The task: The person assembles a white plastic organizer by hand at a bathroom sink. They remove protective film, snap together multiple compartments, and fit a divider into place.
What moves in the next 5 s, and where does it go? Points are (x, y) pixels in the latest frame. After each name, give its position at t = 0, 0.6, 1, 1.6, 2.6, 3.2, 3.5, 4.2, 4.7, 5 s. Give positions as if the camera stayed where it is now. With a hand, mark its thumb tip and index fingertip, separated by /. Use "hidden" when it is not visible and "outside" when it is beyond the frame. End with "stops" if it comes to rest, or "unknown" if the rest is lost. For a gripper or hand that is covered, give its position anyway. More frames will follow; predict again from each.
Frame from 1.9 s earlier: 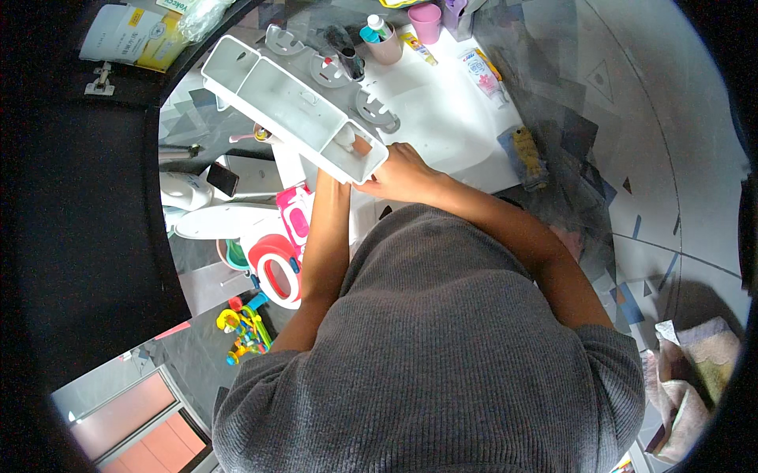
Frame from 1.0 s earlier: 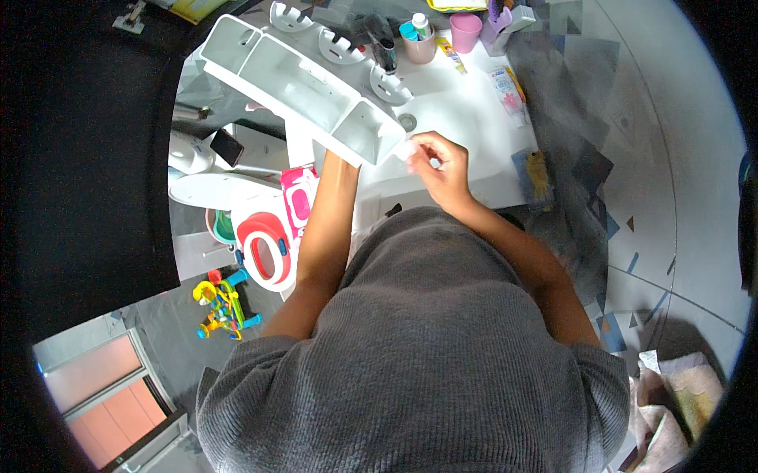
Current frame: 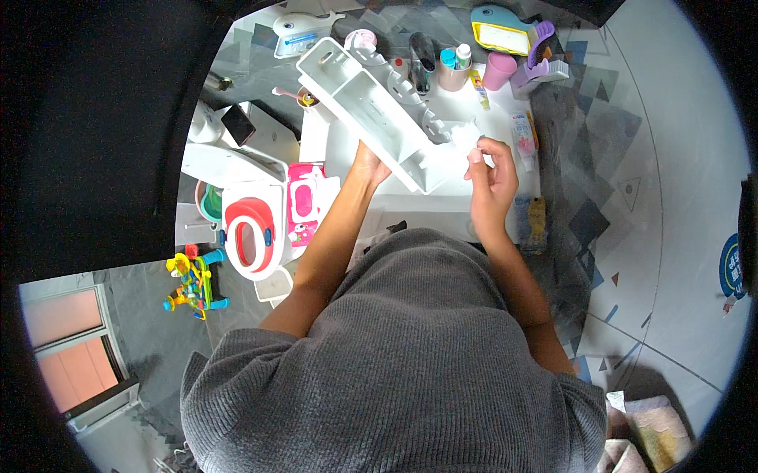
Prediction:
white plastic organizer: (374, 112) (371, 111) (383, 105) (442, 113) (458, 80) (433, 75) (419, 74) (425, 83) (418, 86) (412, 84)
crumpled white tissue: (465, 137) (410, 161) (402, 146) (481, 123) (414, 153) (422, 144) (426, 135) (425, 145) (418, 147) (412, 147)
left hand: (376, 115)/(399, 110) (364, 115)/(407, 108) (380, 116)/(421, 113) (335, 113)/(393, 103) (361, 110)/(400, 102) (370, 121)/(409, 105) (400, 128)/(388, 94) (404, 134)/(402, 101) (398, 134)/(405, 104) (390, 130)/(405, 107)
right hand: (472, 153)/(475, 144) (424, 174)/(426, 156) (413, 168)/(406, 137) (494, 125)/(473, 111) (429, 151)/(402, 119) (436, 144)/(424, 128) (450, 192)/(457, 183) (407, 183)/(429, 152) (402, 196)/(418, 178) (401, 195)/(416, 171)

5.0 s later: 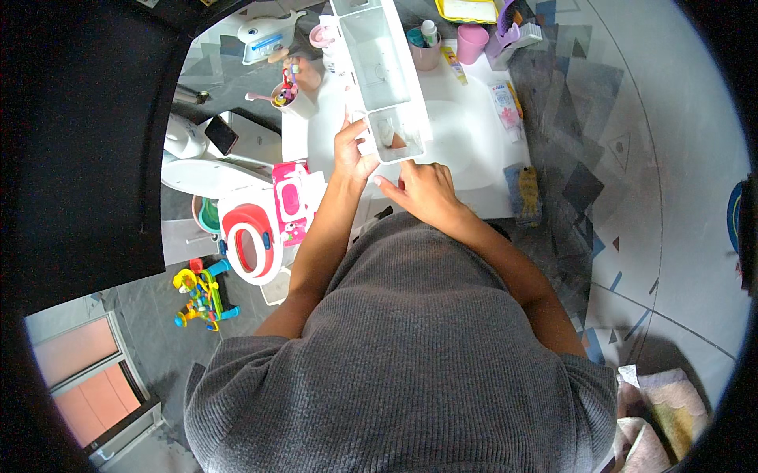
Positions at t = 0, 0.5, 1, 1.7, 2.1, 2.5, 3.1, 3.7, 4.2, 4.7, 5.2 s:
white plastic organizer: (379, 69) (388, 72) (397, 76) (402, 72) (381, 65) (402, 70) (408, 78) (384, 69) (414, 81) stops
left hand: (362, 117)/(377, 92) (369, 122)/(373, 94) (374, 122)/(376, 89) (378, 120)/(359, 81) (366, 117)/(345, 81) (378, 117)/(356, 74) (382, 121)/(362, 76) (365, 118)/(347, 81) (388, 123)/(364, 68) (401, 126)/(378, 66) (400, 123)/(377, 65)
right hand: (382, 181)/(395, 155) (380, 176)/(393, 146) (377, 166)/(396, 122) (385, 172)/(405, 143) (387, 188)/(400, 145) (387, 165)/(402, 132) (387, 164)/(398, 145) (386, 180)/(391, 157) (397, 160)/(396, 137) (399, 163)/(398, 146) (389, 168)/(402, 142)

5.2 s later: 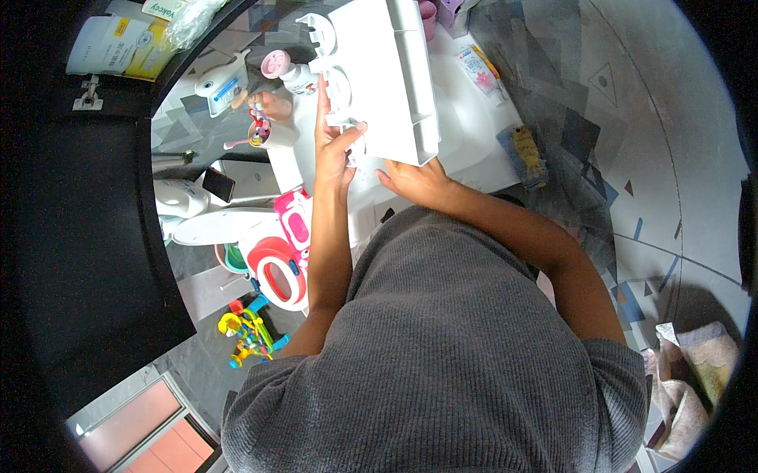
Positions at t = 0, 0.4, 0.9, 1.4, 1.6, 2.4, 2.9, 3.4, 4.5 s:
white plastic organizer: (377, 78) (369, 69) (338, 82) (324, 92) (341, 91) (284, 94) (288, 104) (307, 87) (357, 106)
crumpled white tissue: hidden hidden (362, 146) (355, 151) (363, 154) (351, 144) (408, 110) hidden (376, 86)
left hand: (370, 128)/(329, 78) (362, 122)/(317, 79) (327, 130)/(322, 105) (324, 134)/(307, 98) (332, 135)/(315, 97) (299, 137)/(288, 100) (289, 134)/(289, 100) (315, 127)/(327, 98) (346, 142)/(337, 125)
right hand: (379, 172)/(382, 144) (380, 157)/(382, 138) (363, 171)/(364, 147) (354, 180)/(357, 146) (355, 172)/(360, 145) (379, 166)/(379, 156) (418, 105)/(417, 97) (322, 180)/(297, 126) (377, 96)/(368, 86)

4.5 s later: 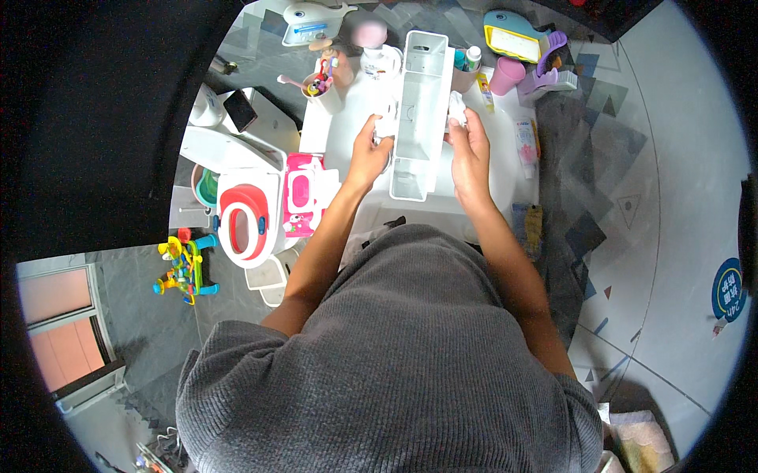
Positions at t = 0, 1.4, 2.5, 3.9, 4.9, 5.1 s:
white plastic organizer: (418, 115) (430, 146) (435, 155) (415, 104) (423, 106) (424, 106)
crumpled white tissue: (456, 110) hidden hidden (510, 125) (524, 111) (534, 80)
left hand: (391, 139)/(391, 121) (396, 144)/(403, 125) (394, 152)/(408, 133) (371, 118)/(375, 95) (381, 124)/(387, 102) (383, 126)/(390, 110)
right hand: (453, 119)/(448, 106) (439, 210)/(429, 179) (430, 218)/(411, 174) (519, 124)/(527, 122) (552, 103)/(530, 94) (546, 102)/(531, 93)

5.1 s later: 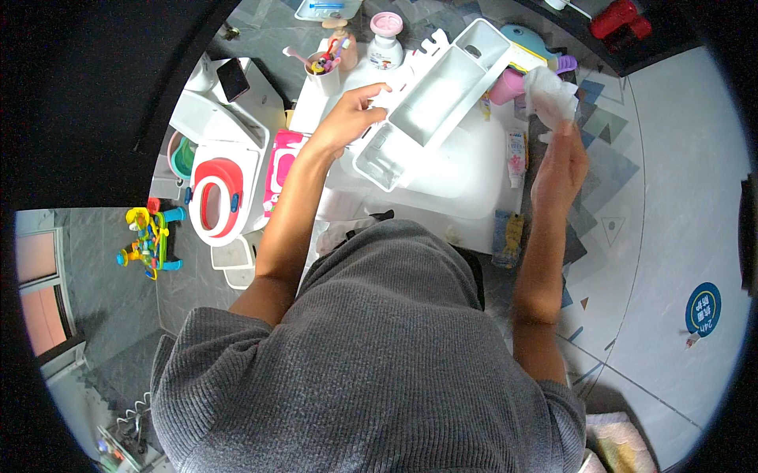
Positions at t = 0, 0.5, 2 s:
white plastic organizer: (431, 102) (445, 132) (434, 139)
left hand: (386, 114)/(395, 100) (407, 125)/(416, 102) (399, 124)/(412, 103)
right hand: (559, 120)/(544, 109) (436, 152)/(427, 132) (420, 144)/(422, 122)

